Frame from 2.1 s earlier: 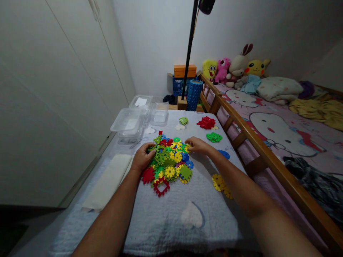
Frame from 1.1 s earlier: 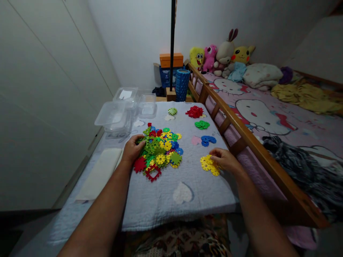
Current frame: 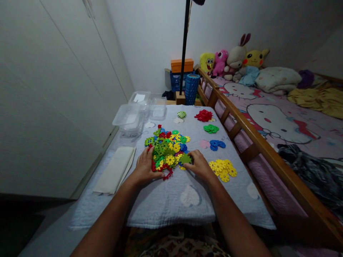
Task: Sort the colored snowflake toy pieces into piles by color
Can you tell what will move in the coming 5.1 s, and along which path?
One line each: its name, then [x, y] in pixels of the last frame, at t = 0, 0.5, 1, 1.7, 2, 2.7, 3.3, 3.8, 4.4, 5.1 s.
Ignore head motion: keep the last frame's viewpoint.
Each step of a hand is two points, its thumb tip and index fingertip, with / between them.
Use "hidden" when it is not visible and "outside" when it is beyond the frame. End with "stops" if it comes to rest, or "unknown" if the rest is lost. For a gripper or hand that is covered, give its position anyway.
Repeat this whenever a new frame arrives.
olive green solid gear piece: [185, 159] [195, 144] [186, 125] [181, 116] [180, 116] hidden hidden hidden hidden hidden
green snowflake piece: hidden [183, 140] [183, 140] [183, 140] [183, 140] [183, 139] [190, 132] hidden hidden hidden
left hand: [163, 175]/[154, 147] [163, 151]/[155, 139] [157, 138]/[155, 134] [156, 140]/[156, 138] stops
right hand: [185, 164]/[186, 158] [198, 143]/[198, 144] [188, 125]/[189, 124] [182, 118]/[183, 117] [181, 119]/[182, 117] [185, 140]/[183, 137] [190, 134]/[192, 134] unknown

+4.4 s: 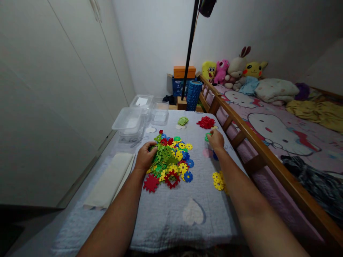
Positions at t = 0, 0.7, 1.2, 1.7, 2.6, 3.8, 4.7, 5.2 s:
yellow snowflake piece: [189, 146] [190, 146] [204, 148] [233, 176] hidden hidden hidden hidden
blue snowflake piece: hidden hidden [190, 163] [190, 163] [190, 163] [190, 157] [197, 155] [209, 151]
right hand: [208, 136]/[208, 135] [192, 148]/[193, 146] [205, 148]/[206, 148] [233, 173]/[233, 172] [197, 161]/[194, 159] [188, 157]/[188, 154] [194, 153]/[195, 153] [211, 148]/[212, 150]

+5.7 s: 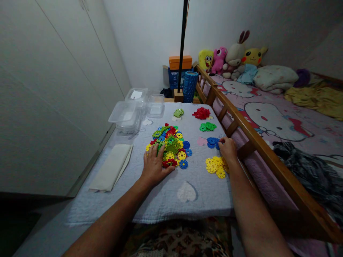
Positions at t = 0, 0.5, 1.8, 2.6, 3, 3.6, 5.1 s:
blue snowflake piece: [186, 145] [186, 145] [217, 142] hidden hidden hidden hidden
left hand: [173, 167]/[165, 145] [168, 159]/[157, 140] [163, 168]/[153, 144] [175, 166]/[167, 144] [172, 157]/[165, 139] [160, 142]/[156, 134] [154, 141]/[154, 138]
right hand: [220, 143]/[219, 142] [188, 147]/[186, 141] [218, 142]/[217, 141] [180, 148]/[178, 145] [182, 144]/[180, 139] [186, 147]/[186, 144] [193, 145]/[192, 144]

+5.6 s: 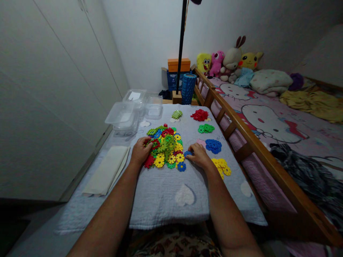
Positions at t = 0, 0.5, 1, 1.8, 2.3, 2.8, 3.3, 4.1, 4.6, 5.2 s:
blue snowflake piece: [188, 153] [203, 138] [208, 143] hidden hidden hidden hidden hidden hidden hidden
yellow snowflake piece: [180, 158] [180, 158] [180, 158] [180, 158] [185, 151] [206, 145] [210, 152] [216, 164] hidden hidden
blue snowflake piece: [182, 167] [182, 167] [182, 167] [182, 167] [182, 167] [182, 167] [182, 167] [182, 167] [182, 167] [187, 162]
right hand: [187, 156]/[188, 153] [203, 138]/[204, 135] [208, 142]/[207, 141] [179, 160]/[182, 155] [184, 152]/[185, 151] [205, 144]/[205, 144] unknown

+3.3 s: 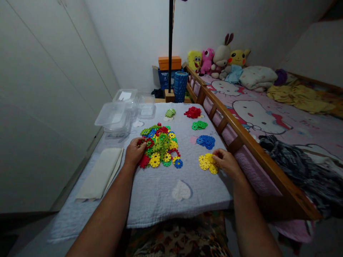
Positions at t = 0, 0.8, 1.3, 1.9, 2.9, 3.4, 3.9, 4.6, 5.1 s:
yellow snowflake piece: [204, 148] [210, 158] hidden hidden hidden hidden hidden hidden hidden
blue snowflake piece: [178, 163] [178, 163] [178, 163] [182, 159] [207, 139] hidden hidden hidden hidden
yellow snowflake piece: [175, 160] [175, 160] [175, 160] [175, 160] [175, 160] [175, 160] [178, 159] [208, 159] hidden

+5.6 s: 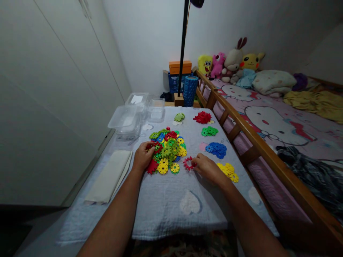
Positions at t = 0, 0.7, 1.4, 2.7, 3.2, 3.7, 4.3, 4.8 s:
red hollow gear piece: [189, 163] [203, 141] [201, 129] [207, 118] hidden hidden hidden hidden
right hand: [196, 166]/[192, 167] [205, 135]/[203, 135] [203, 133]/[201, 133] [207, 119]/[206, 116] [209, 124]/[207, 124] [207, 124]/[207, 125] [209, 125]/[206, 124] [178, 149]/[178, 145]

